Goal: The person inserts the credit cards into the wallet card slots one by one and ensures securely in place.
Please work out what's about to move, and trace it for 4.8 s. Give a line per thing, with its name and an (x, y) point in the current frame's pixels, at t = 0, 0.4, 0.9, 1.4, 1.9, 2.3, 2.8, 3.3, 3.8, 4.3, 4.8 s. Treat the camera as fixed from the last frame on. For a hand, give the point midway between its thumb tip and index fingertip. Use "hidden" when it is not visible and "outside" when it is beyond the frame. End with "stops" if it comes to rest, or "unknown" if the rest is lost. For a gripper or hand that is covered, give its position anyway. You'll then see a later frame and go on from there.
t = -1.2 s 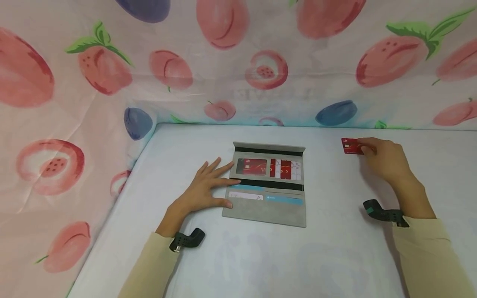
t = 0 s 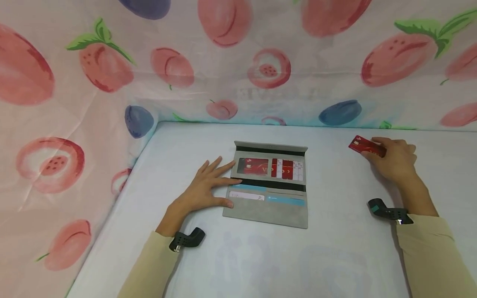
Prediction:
red VIP card: (367, 147) (372, 148) (366, 148) (339, 149) (315, 159) (300, 166) (288, 175) (286, 178) (287, 181) (287, 183) (287, 185)
right hand: (370, 145) (374, 145) (376, 143) (353, 145) (328, 155) (315, 162) (303, 170) (299, 175) (299, 177) (298, 180) (296, 180)

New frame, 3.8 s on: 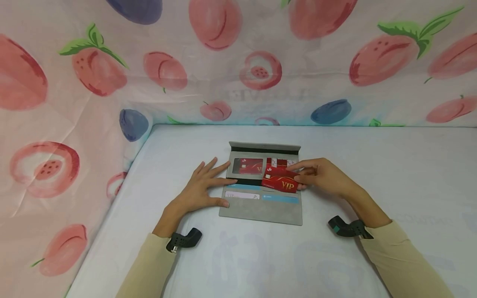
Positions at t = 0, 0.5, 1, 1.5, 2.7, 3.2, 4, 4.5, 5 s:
red VIP card: (281, 180) (281, 181) (281, 184) (281, 185) (280, 186) (281, 186) (280, 189) stops
right hand: (293, 175) (291, 178) (290, 179) (290, 181) (290, 183) (290, 183) (289, 187) stops

